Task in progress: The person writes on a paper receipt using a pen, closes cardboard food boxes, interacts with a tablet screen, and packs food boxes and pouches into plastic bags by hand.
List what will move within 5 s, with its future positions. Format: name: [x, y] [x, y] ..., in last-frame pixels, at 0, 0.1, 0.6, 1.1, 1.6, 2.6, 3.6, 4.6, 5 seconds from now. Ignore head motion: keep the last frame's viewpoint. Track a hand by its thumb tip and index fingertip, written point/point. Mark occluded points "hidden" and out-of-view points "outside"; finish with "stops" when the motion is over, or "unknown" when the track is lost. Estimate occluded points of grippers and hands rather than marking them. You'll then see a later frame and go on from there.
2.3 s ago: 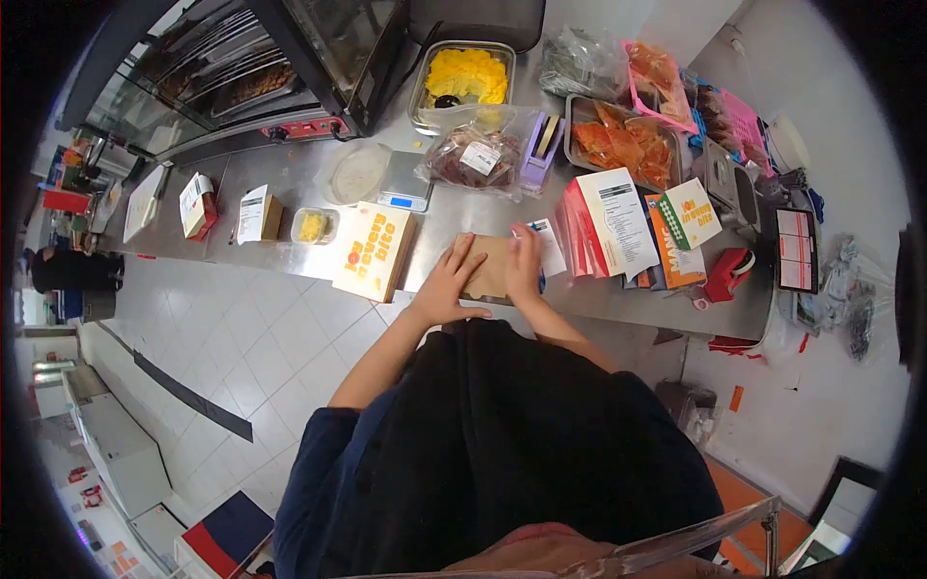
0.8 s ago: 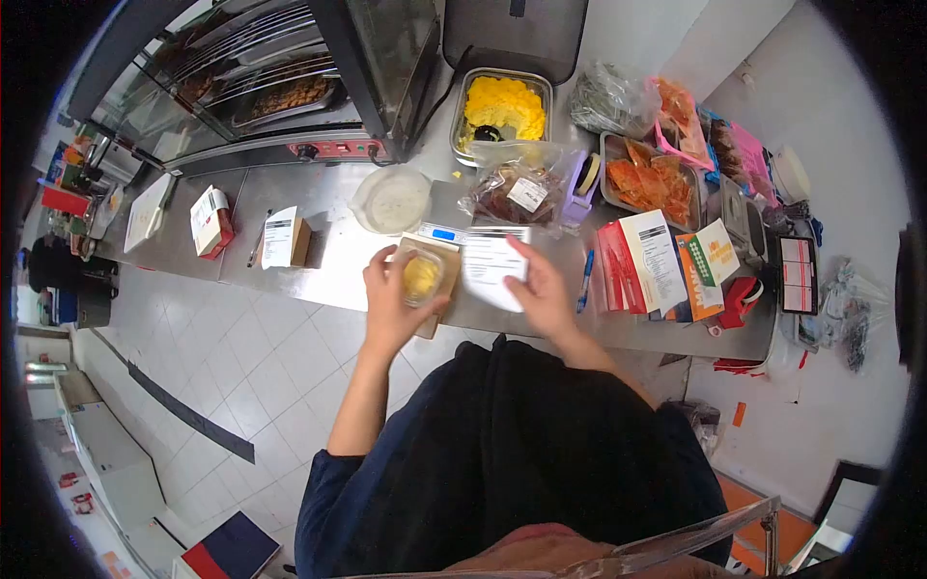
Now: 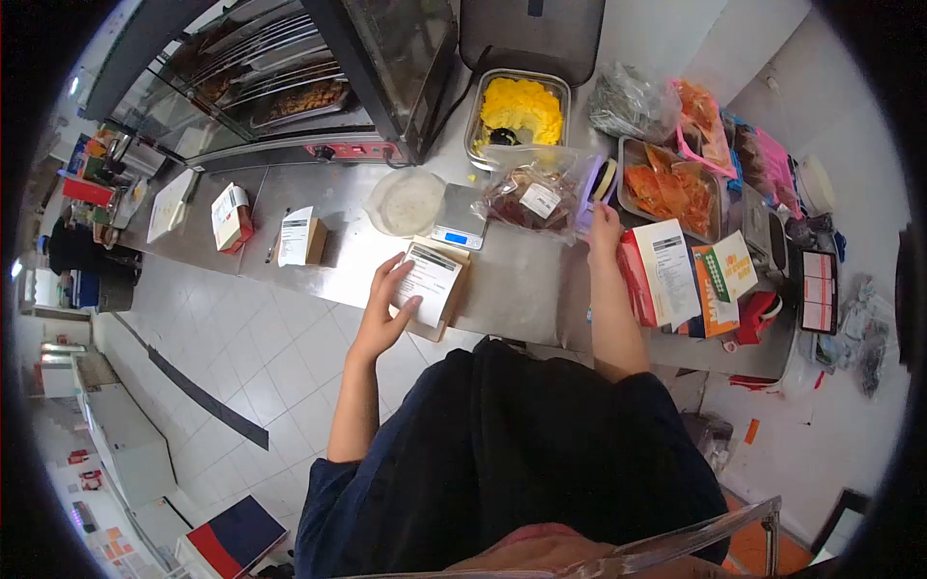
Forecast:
brown cardboard food box: [455, 287] [455, 286] [437, 269] [428, 271] [429, 274] [415, 277] [414, 278] [408, 282] [434, 289]
white paper receipt: [427, 284] [428, 283] [415, 276] [408, 280] [406, 285] [395, 291] [393, 285] [389, 286] [424, 275]
strip of clear tape: hidden hidden hidden [599, 220] [468, 236] [435, 219] [424, 257] hidden hidden
left hand: [420, 301]/[414, 266] [420, 300]/[413, 266] [415, 299]/[405, 262] [413, 300]/[404, 264] [413, 308]/[402, 272] [411, 305]/[399, 268] [409, 302]/[400, 262] [405, 301]/[390, 254] [406, 280]/[402, 258]
right hand: [593, 202]/[598, 206] [592, 199]/[589, 204] [602, 215]/[614, 215] [590, 222]/[616, 219] [455, 255]/[486, 224] [430, 237]/[436, 224] [426, 318]/[437, 272] [481, 268]/[506, 247] [459, 279]/[448, 278]

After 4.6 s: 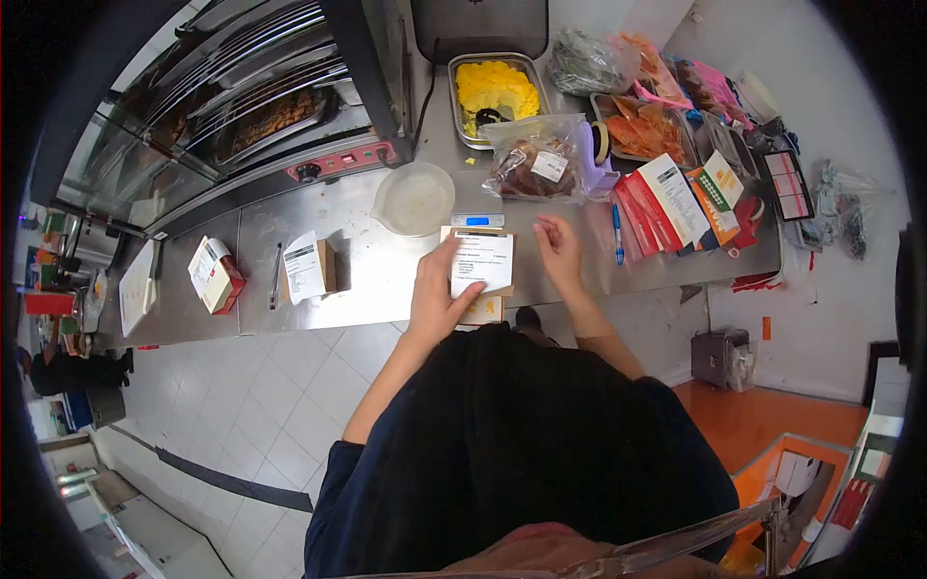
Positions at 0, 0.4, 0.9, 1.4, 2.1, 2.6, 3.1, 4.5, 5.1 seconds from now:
brown cardboard food box: [485, 261] [490, 269] [524, 250] stops
white paper receipt: [482, 263] [485, 254] [505, 253] stops
large cream printed food box: [481, 307] [490, 298] [478, 283] stops
red tape dispenser: [747, 220] [747, 220] [747, 220] [747, 220] [753, 218] [773, 209] stops
clear plastic carrier bag: hidden hidden hidden [808, 273] [794, 265] [806, 262] [837, 275] [835, 260] [833, 260]
left hand: [479, 284]/[450, 241] [454, 271]/[434, 254] [520, 272]/[468, 254] [740, 295]/[735, 292] [764, 242]/[759, 213] [784, 235]/[785, 212] [791, 282]/[790, 276] [809, 257]/[815, 252] [777, 269]/[774, 267]
right hand: [525, 237]/[538, 212] [518, 249]/[494, 257] [715, 311]/[708, 304] [780, 295]/[779, 292] [789, 270]/[788, 279] [807, 262]/[805, 268] [853, 276]/[851, 271] [810, 259]/[812, 250] [828, 260]/[821, 260]

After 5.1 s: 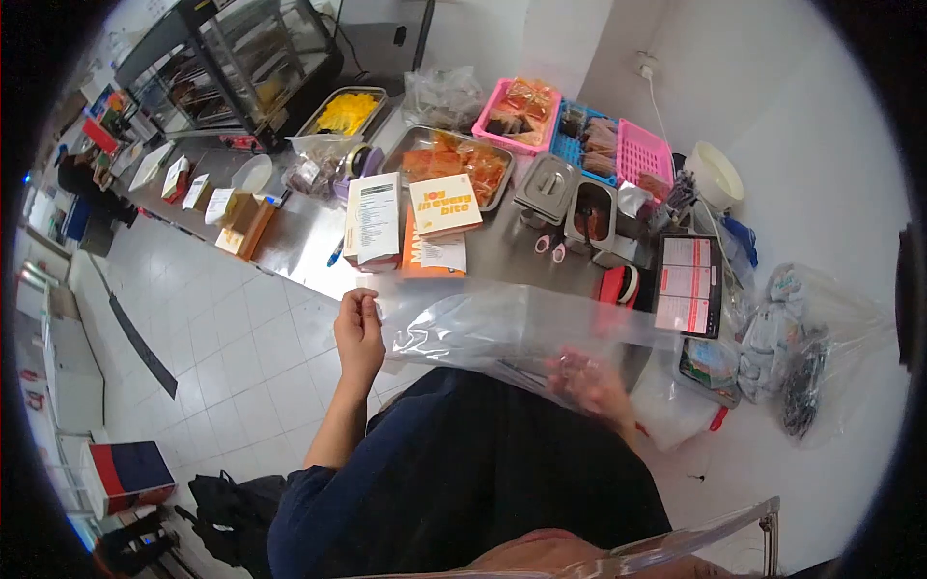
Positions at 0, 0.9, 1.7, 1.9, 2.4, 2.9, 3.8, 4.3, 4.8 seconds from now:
clear plastic carrier bag: [492, 330] [554, 337] [517, 324] [496, 307] [474, 362] [506, 355] [506, 330] [508, 321] [508, 321]
small cream printed food box: [445, 204] [445, 204] [445, 204] [445, 204] [445, 204] [445, 204] [445, 204] [448, 161] [426, 206]
left hand: [368, 296]/[375, 296] [525, 350]/[528, 333] [499, 393]/[486, 339] [388, 276]/[385, 272] [372, 319]/[371, 308] [409, 343]/[405, 345] [437, 307]/[440, 308] [407, 270]/[425, 280] [404, 269]/[415, 280]
right hand: [581, 365]/[566, 361] [554, 345]/[547, 335] [560, 347]/[569, 308] [588, 343]/[593, 325] [581, 397]/[571, 379] [604, 378]/[599, 365] [508, 323]/[507, 305] [441, 176]/[435, 135] [427, 204]/[422, 172]

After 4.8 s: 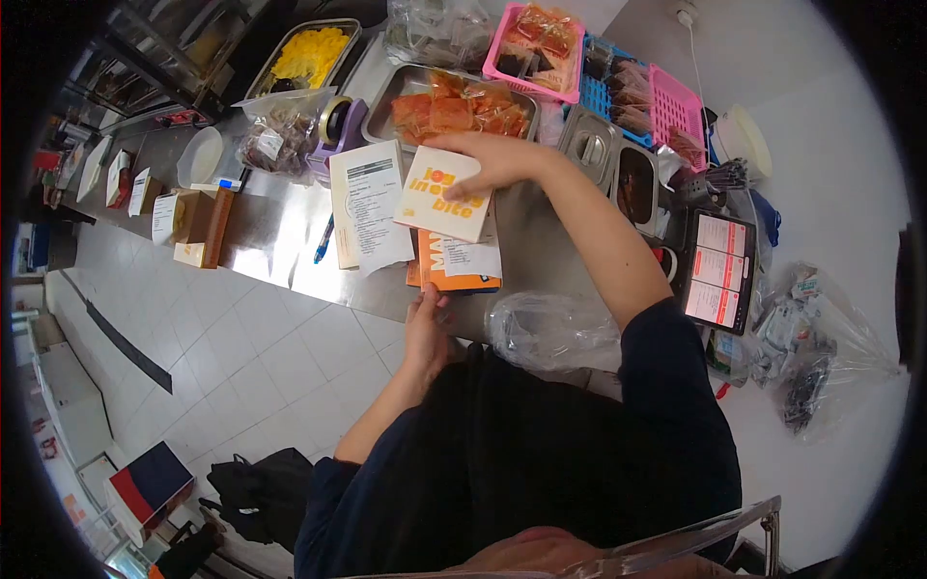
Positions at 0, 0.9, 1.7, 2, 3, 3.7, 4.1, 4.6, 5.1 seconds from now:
clear plastic carrier bag: [553, 331] [553, 331] [602, 336] [617, 337] [581, 345] [585, 337] stops
small cream printed food box: [445, 193] [638, 313] [592, 350] [604, 332] stops
orange food boxes with receipt: [458, 253] [574, 332] [587, 358] stops
left hand: [425, 283]/[438, 288] [543, 315]/[512, 269] [564, 333]/[562, 298] [552, 311]/[549, 301] [510, 341]/[504, 332] [510, 351]/[498, 351] [511, 352]/[503, 349] [510, 360]/[495, 359] [516, 371]/[503, 364]
right hand: [453, 199]/[436, 145] [665, 323]/[638, 308] [630, 337]/[635, 322] [614, 326]/[616, 316] [610, 353]/[613, 349] [714, 260]/[724, 254] [702, 254]/[714, 251] [703, 237]/[704, 234] [647, 171]/[649, 174]

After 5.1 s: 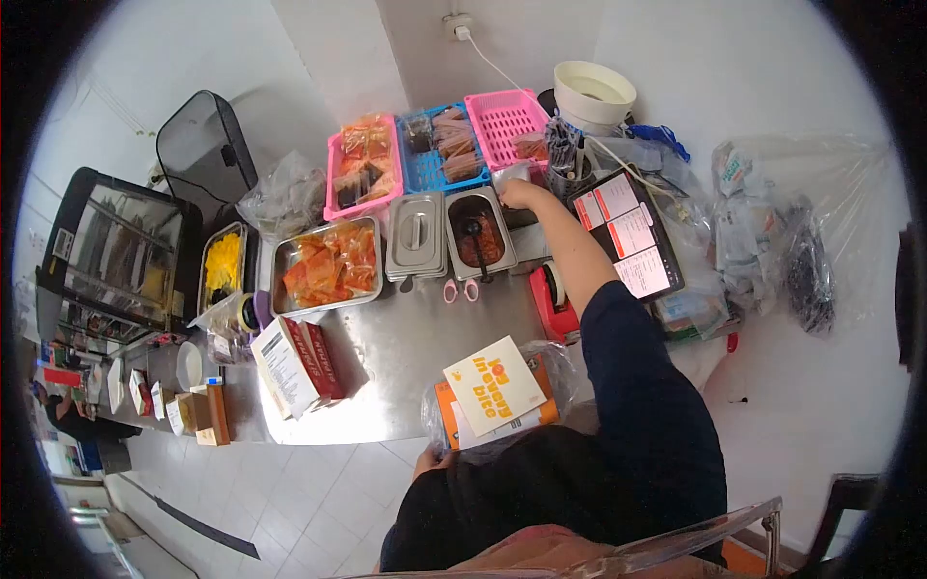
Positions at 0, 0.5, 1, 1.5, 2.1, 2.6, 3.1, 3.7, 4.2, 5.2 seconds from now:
clear plastic carrier bag: [521, 388] [519, 386] [522, 385] [518, 393] [501, 422] [495, 432] [497, 415] [473, 495] [452, 449] [479, 386]
small cream printed food box: [494, 385] [494, 385] [494, 385] [494, 385] [494, 385] [486, 400] [493, 403] [454, 496] [461, 466] [490, 477]
orange food boxes with receipt: [497, 411] [497, 411] [497, 411] [497, 411] [497, 411] [472, 435] [502, 424] [498, 509] [479, 489] [514, 483]
left hand: [455, 449]/[448, 446] [455, 448]/[450, 441] [456, 443]/[452, 439] [465, 461]/[468, 460] [462, 481]/[464, 472] [421, 407]/[413, 414] [392, 392]/[404, 396] [317, 553]/[367, 487] [410, 440]/[365, 396] [486, 380]/[472, 362]
right hand: [497, 202]/[504, 202] [509, 189]/[514, 181] [504, 172]/[512, 173] [521, 166]/[524, 160] [502, 458]/[514, 447] [492, 453]/[481, 410] [582, 354]/[583, 349] [562, 350]/[573, 327] [444, 428]/[427, 391] [481, 503]/[469, 475]

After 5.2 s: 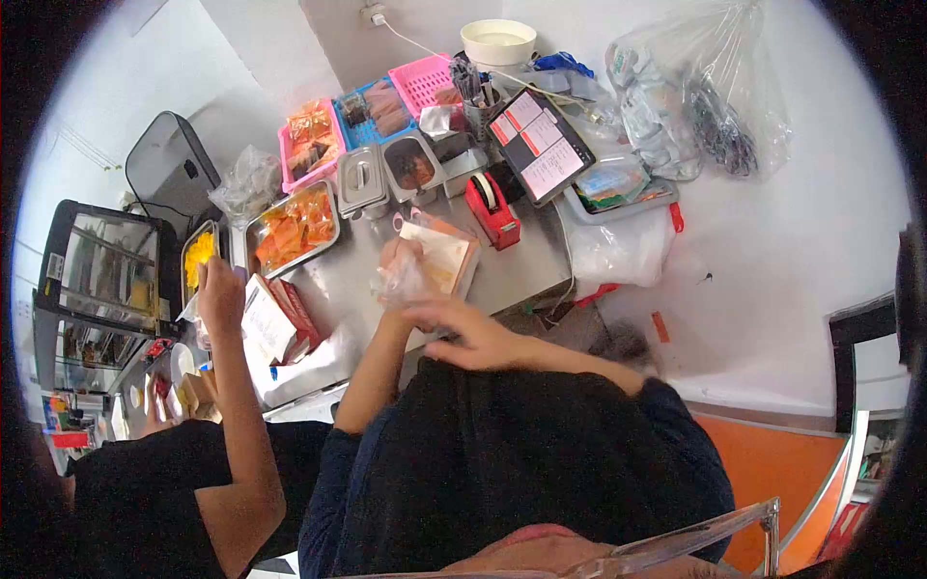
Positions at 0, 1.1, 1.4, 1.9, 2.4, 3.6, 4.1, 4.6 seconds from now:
clear plastic carrier bag: [424, 268] [405, 315] [398, 315] [407, 302] [423, 307] [404, 304] [410, 305] [401, 297]
thin bag tie: hidden hidden hidden [443, 137] [419, 278] [393, 301] [398, 296] [400, 292]
left hand: [429, 260]/[414, 247] [378, 306]/[371, 307] [383, 309]/[375, 310] [398, 288]/[399, 301] [402, 305]/[413, 297] [394, 291]/[398, 287] [400, 295]/[397, 293] [404, 294]/[403, 287]
right hand: [433, 346]/[415, 316] [449, 170]/[450, 166] [453, 170]/[450, 167] [445, 140]/[445, 138] [430, 281]/[429, 278] [404, 324]/[401, 317] [413, 293]/[404, 293] [410, 295]/[405, 289]

